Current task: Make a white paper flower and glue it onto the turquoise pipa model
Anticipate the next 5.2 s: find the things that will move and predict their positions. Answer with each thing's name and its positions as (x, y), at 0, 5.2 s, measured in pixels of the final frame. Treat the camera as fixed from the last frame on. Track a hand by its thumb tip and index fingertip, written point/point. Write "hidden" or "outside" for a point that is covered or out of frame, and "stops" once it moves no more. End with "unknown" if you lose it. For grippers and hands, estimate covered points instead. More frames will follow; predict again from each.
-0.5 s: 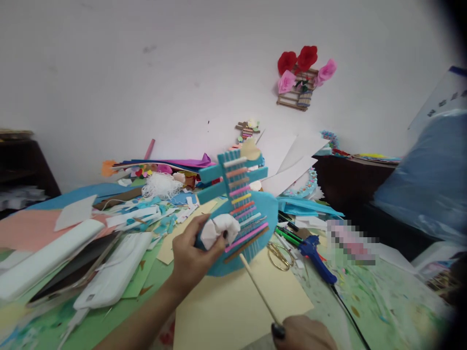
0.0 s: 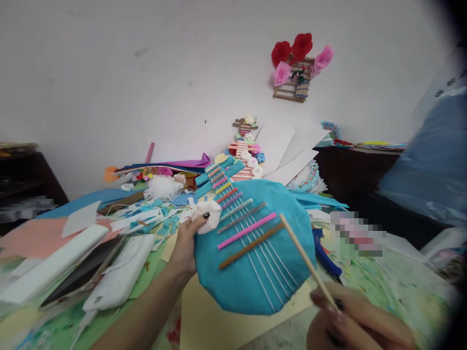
turquoise pipa model with white flower: (247, 231) (252, 269)
thin wooden stick: (309, 264) (291, 204)
left hand: (210, 216)/(209, 212) (211, 235)/(205, 232)
right hand: (317, 321)/(321, 316) (281, 207)/(271, 215)

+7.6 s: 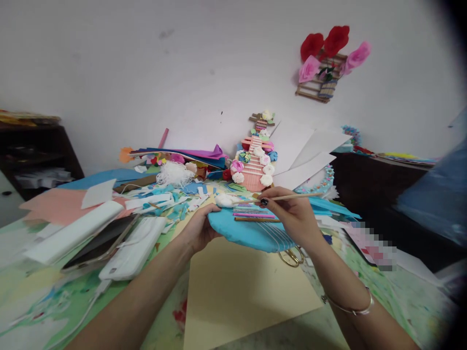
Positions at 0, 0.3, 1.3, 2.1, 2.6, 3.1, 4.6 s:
turquoise pipa model with white flower: (250, 220) (254, 221) (253, 222) (252, 228) (255, 233) (254, 231) (251, 231)
thin wooden stick: (286, 197) (288, 186) (282, 200) (276, 204) (270, 205) (281, 206) (285, 216)
right hand: (267, 198)/(262, 200) (281, 185)/(276, 180) (264, 202)/(259, 202) (259, 206)/(253, 207) (261, 206)/(257, 209) (262, 206)/(257, 210) (265, 209)/(263, 214)

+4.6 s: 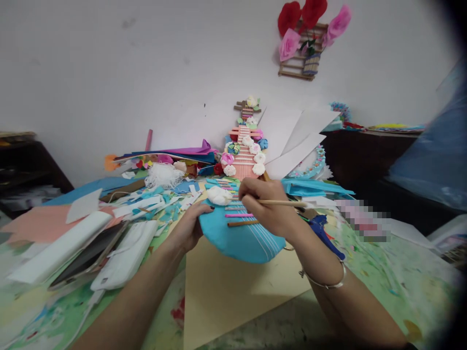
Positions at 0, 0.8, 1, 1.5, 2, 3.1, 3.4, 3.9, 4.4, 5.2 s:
turquoise pipa model with white flower: (241, 222) (234, 199) (235, 197) (237, 207) (233, 198) (230, 192) (229, 190) (233, 192) (235, 206) (237, 208)
thin wooden stick: (269, 202) (256, 207) (257, 207) (277, 179) (266, 195) (236, 224) (234, 222) (230, 218) (264, 207) (262, 203)
left hand: (214, 208)/(217, 202) (212, 205)/(207, 185) (213, 205)/(209, 185) (197, 202)/(191, 177) (203, 199)/(188, 173) unknown
right hand: (248, 197)/(246, 203) (236, 207)/(225, 207) (233, 207)/(225, 206) (285, 174)/(267, 180) (264, 193)/(247, 198) (232, 227)/(220, 225) (233, 227)/(219, 224) (235, 226)/(220, 227) (256, 200)/(254, 207) (262, 196)/(261, 203)

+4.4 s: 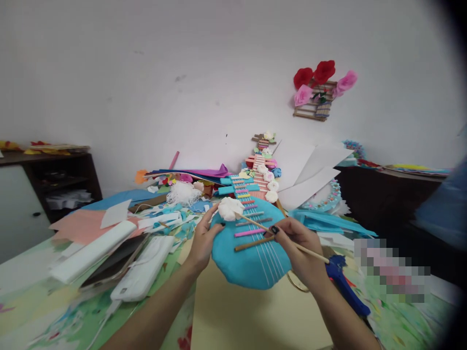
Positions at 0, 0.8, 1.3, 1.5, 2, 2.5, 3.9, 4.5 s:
turquoise pipa model with white flower: (251, 233) (253, 235) (250, 240) (251, 239) (255, 237) (253, 235) (254, 254) (254, 270)
thin wooden stick: (281, 238) (279, 235) (269, 247) (271, 246) (256, 257) (271, 246) (297, 215) (297, 218)
left hand: (224, 224)/(220, 203) (226, 218)/(221, 205) (234, 228)/(224, 212) (234, 229)/(225, 213) (235, 230)/(227, 214) (233, 227)/(217, 202) (229, 228)/(226, 213) (232, 235)/(234, 219)
right hand: (274, 231)/(271, 238) (280, 228)/(278, 234) (272, 239)/(267, 248) (270, 239)/(266, 248) (252, 264)/(247, 255) (263, 248)/(260, 248) (313, 222)/(306, 219) (307, 226)/(306, 228)

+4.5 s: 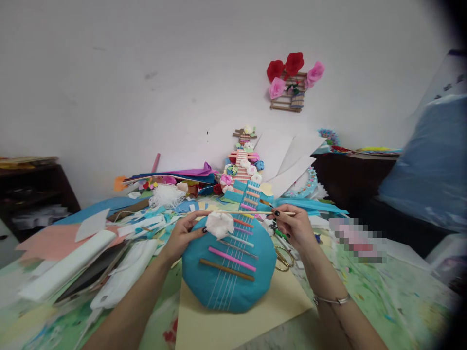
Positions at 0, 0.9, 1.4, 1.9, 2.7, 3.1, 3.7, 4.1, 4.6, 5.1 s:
turquoise pipa model with white flower: (231, 258) (222, 238) (209, 223) (216, 249) (211, 271) (209, 283) (255, 278) (268, 270) stops
thin wooden stick: (269, 205) (285, 208) (263, 259) (263, 259) (263, 259) (264, 244) (278, 255) hidden hidden hidden
blue hot glue gun: (318, 239) (314, 248) (313, 251) (343, 265) (410, 283) stops
gold-handled scissors: (283, 258) (283, 258) (283, 258) (283, 258) (283, 258) (285, 255) (287, 252) (283, 236) stops
left hand: (208, 229)/(211, 214) (200, 221)/(197, 207) (190, 220)/(188, 210) (191, 249)/(190, 235) unknown
right hand: (276, 211)/(276, 213) (295, 223)/(285, 216) (317, 267)/(321, 248) (369, 288)/(365, 282) (309, 280)/(301, 268) (272, 266)/(266, 263) (291, 245)/(290, 246) (292, 241)/(296, 246) (294, 232)/(293, 232) (296, 233)/(292, 231)

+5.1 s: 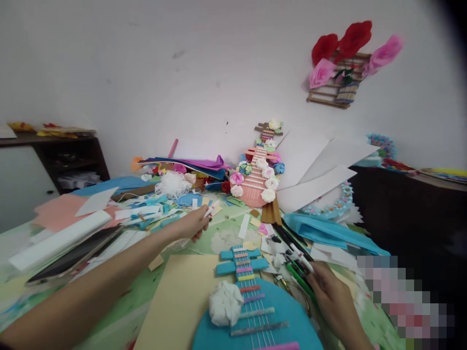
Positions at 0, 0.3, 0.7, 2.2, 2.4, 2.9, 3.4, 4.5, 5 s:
white marker with blue band: (306, 263) (308, 262) (311, 286) (289, 288) (283, 292) (289, 305) (290, 312) (313, 305) (291, 286)
pair of white markers: (208, 212) (217, 226) (211, 234) (213, 255) (224, 261) (233, 282) (236, 300) (223, 263) (189, 241)
left hand: (210, 216)/(208, 219) (217, 230)/(215, 238) (216, 236)/(213, 245) (219, 255)/(225, 250) (227, 264)/(237, 254) (236, 286)/(247, 278) (242, 305)/(252, 295) (237, 275)/(231, 278) (204, 234)/(206, 233)
right hand: (308, 273)/(302, 266) (304, 265)/(303, 274) (296, 268)/(286, 257) (297, 294)/(284, 282) (292, 299)/(277, 288) (296, 314)/(278, 297) (296, 320)/(276, 302) (300, 298)/(284, 288) (281, 283)/(275, 272)

